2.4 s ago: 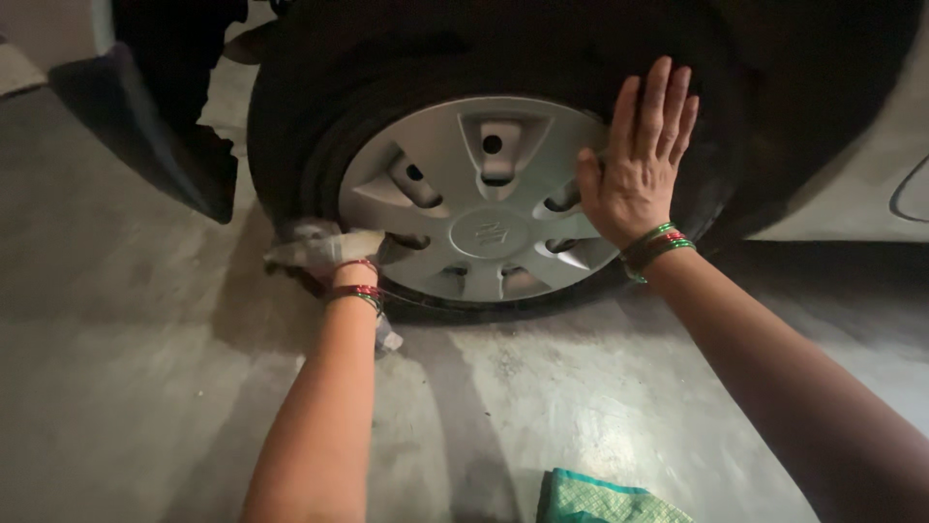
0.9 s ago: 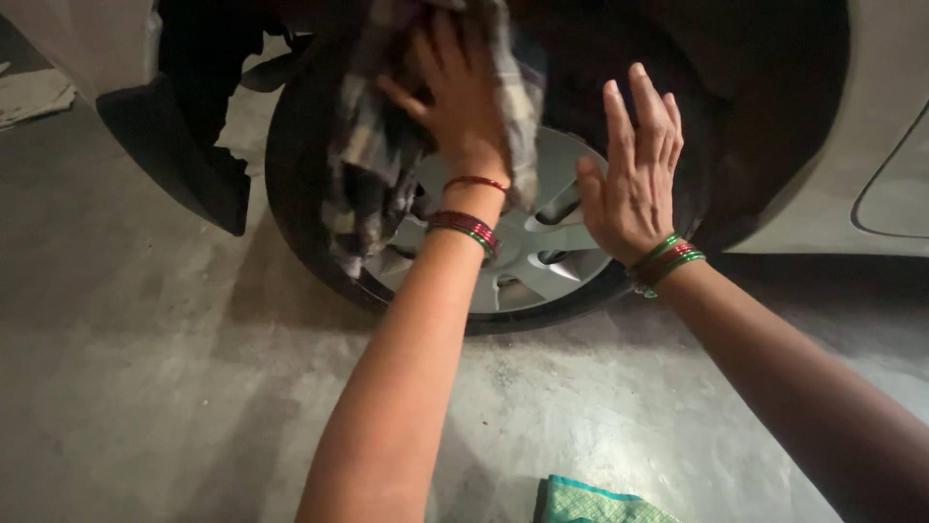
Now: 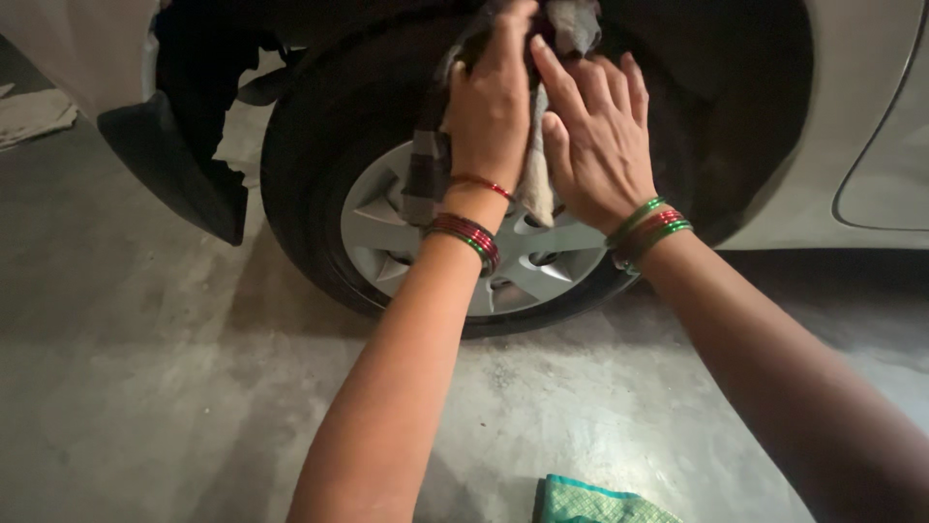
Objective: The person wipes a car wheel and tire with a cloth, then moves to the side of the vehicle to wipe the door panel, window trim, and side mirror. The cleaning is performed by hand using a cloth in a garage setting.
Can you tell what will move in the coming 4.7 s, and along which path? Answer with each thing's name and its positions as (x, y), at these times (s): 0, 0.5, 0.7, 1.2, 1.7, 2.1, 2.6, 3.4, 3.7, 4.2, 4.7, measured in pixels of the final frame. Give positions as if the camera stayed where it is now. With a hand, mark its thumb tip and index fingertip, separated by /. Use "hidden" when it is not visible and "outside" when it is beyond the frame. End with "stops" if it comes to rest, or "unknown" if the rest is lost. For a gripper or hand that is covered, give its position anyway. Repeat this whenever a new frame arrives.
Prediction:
gray checkered cloth: (505, 109) (568, 110) (604, 145) (660, 207) (666, 226) (681, 269) (706, 256) (673, 261) (664, 281) (694, 246) (684, 296)
left hand: (525, 56)/(527, 7) (560, 82)/(561, 29) (606, 130)/(616, 80) (649, 153)/(673, 112) (581, 163)/(590, 87) (578, 159)/(595, 90) (578, 169)/(589, 100) (567, 175)/(583, 106) (563, 184)/(574, 118) (548, 212)/(555, 154) (564, 223)/(575, 166)
right hand: (546, 118)/(543, 44) (586, 114)/(599, 65) (616, 144)/(641, 103) (669, 150)/(705, 126) (677, 170)/(714, 134) (717, 213)/(729, 198) (721, 182)/(723, 171) (707, 204)/(721, 193) (703, 229)/(720, 217) (704, 179)/(721, 165) (721, 254)/(739, 245)

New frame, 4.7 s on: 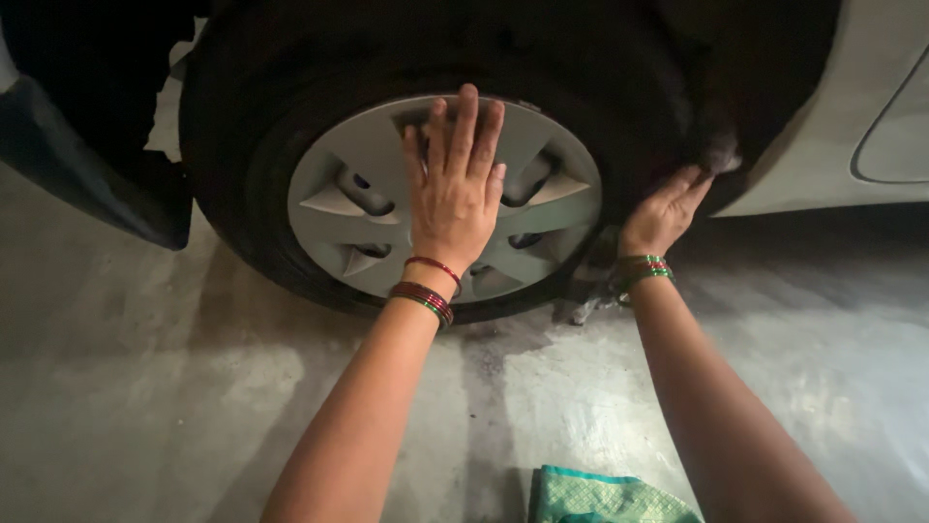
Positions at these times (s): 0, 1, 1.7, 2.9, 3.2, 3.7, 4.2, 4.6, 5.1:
gray checkered cloth: (653, 225) (658, 188) (619, 278) (592, 285) (583, 242) (590, 261) (590, 248) (585, 248) (578, 262)
left hand: (502, 167)/(496, 103) (504, 200)/(492, 141) (498, 207)/(488, 146) (497, 214)/(494, 153) (489, 216)/(495, 155) (501, 214)/(499, 155) (493, 219)/(497, 161) (488, 217)/(498, 156) (496, 216)/(498, 152)
right hand: (686, 176)/(709, 162) (653, 142)/(688, 124) (656, 225)/(667, 225) (586, 271)/(598, 237) (595, 220)/(606, 186) (597, 233)/(616, 214) (597, 215)/(625, 198) (597, 212)/(623, 194) (593, 228)/(613, 204)

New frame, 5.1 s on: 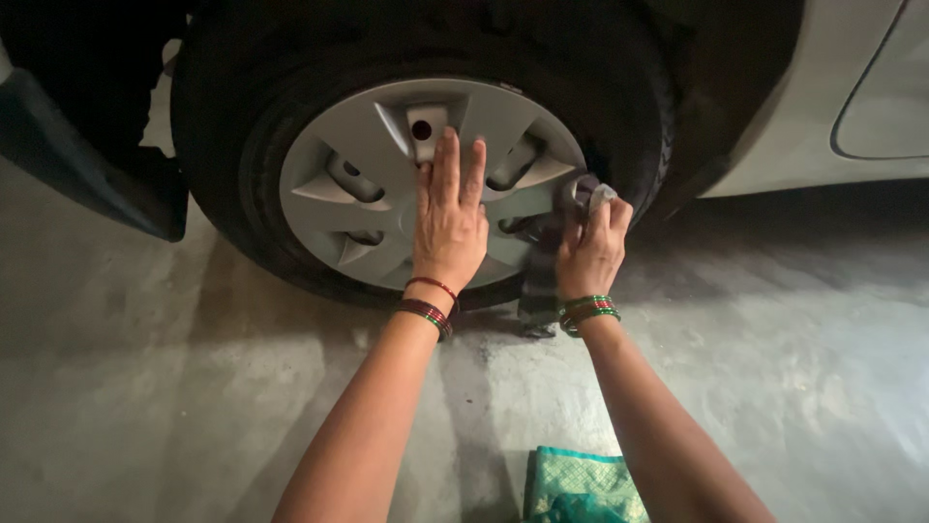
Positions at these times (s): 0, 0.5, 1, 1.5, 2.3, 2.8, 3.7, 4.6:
gray checkered cloth: (563, 250) (549, 236) (546, 256) (534, 237) (632, 216) (607, 246) (609, 223) (628, 244)
left hand: (479, 206)/(476, 141) (470, 209)/(477, 145) (475, 208)/(480, 145) (476, 207)/(474, 141) (480, 153)/(441, 104) (479, 151)/(440, 90) (457, 161)/(421, 104) (441, 162)/(412, 133)
right hand: (577, 215)/(597, 190) (563, 204)/(574, 176) (556, 225)/(567, 196) (553, 214)/(553, 179) (640, 166)/(663, 139) (644, 177)/(649, 170) (648, 131)/(665, 111) (676, 163)/(683, 156)

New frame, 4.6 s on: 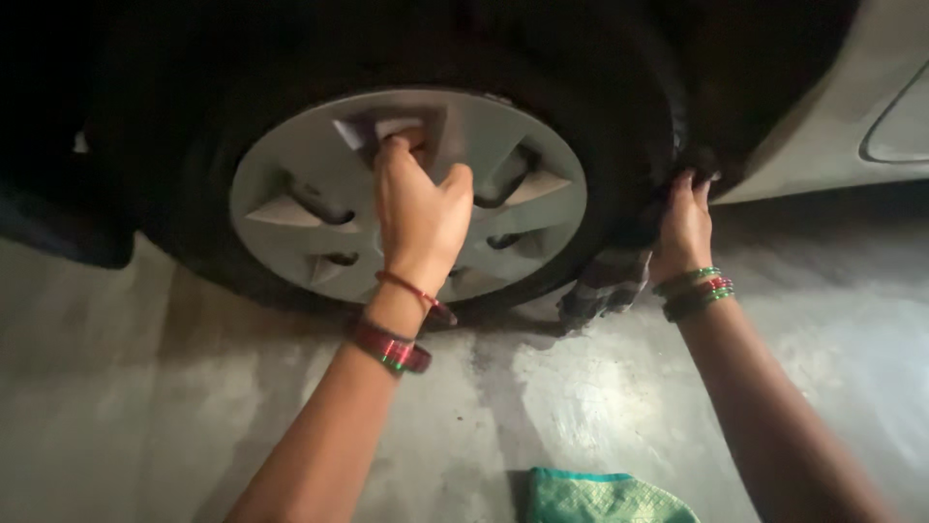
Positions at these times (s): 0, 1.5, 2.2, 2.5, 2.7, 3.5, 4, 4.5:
gray checkered cloth: (639, 250) (438, 469) (424, 315) (457, 235) (389, 62) outside outside (728, 18)
left hand: (456, 164)/(426, 134) (446, 471)/(444, 394) (304, 294)/(319, 283) (283, 165)/(308, 171) (226, 19)/(260, 35) outside outside outside
right hand: (692, 169)/(697, 162) (489, 428)/(461, 402) (565, 290)/(564, 266) (622, 128)/(621, 84) (469, 8)/outside outside outside outside

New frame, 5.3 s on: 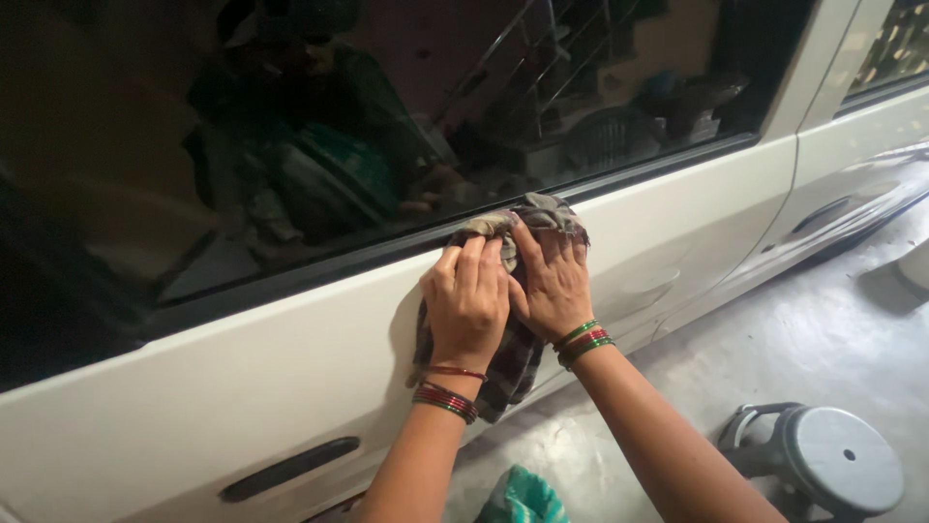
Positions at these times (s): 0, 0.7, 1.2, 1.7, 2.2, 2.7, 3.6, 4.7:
gray checkered cloth: (505, 298) (529, 286) (575, 272) (543, 266) (545, 264) (613, 246) (575, 259) (635, 264)
left hand: (498, 262)/(497, 238) (521, 247)/(520, 223) (587, 231)/(581, 208) (455, 209)/(457, 182) (427, 226)/(429, 198) (434, 229)/(436, 200) (437, 227)/(444, 202) (460, 232)/(457, 209)
right hand: (501, 275)/(519, 217) (523, 263)/(541, 210) (587, 233)/(613, 185) (482, 244)/(486, 203) (534, 210)/(539, 179) (624, 176)/(631, 152) (548, 213)/(550, 176) (632, 199)/(635, 168)

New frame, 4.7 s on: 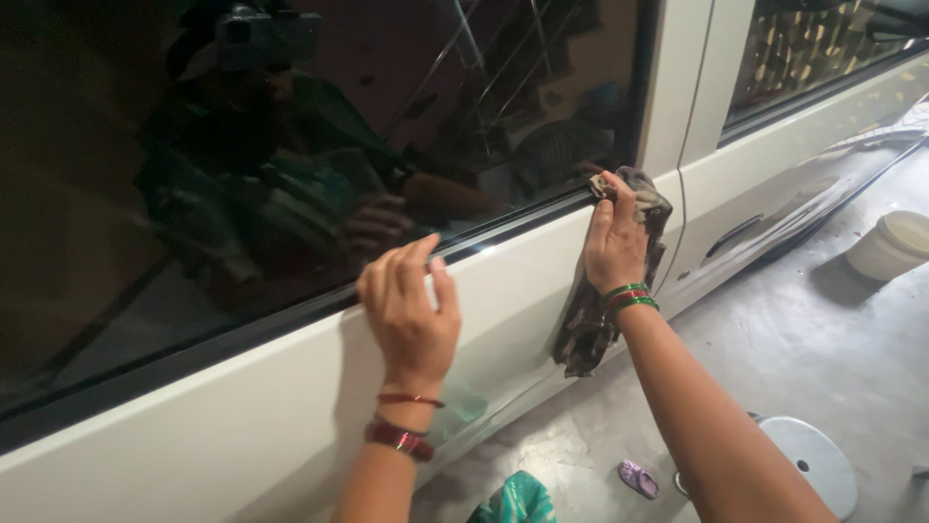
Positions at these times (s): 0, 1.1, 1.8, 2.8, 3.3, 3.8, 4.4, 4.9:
gray checkered cloth: (617, 269) (625, 262) (631, 258) (606, 263) (634, 256) (614, 264) (579, 282) (589, 278)
left hand: (437, 261)/(431, 238) (509, 225)/(512, 196) (497, 221)/(502, 195) (476, 227)/(480, 203) (469, 230)/(472, 212) (469, 230)/(468, 221) (465, 245)/(466, 231) (452, 252)/(454, 236)
right hand: (607, 205)/(607, 174) (617, 217)/(622, 181) (623, 191)/(645, 157) (588, 221)/(588, 199) (630, 200)/(633, 174) (588, 223)/(607, 185) (554, 242)/(586, 199) (590, 217)/(624, 183)

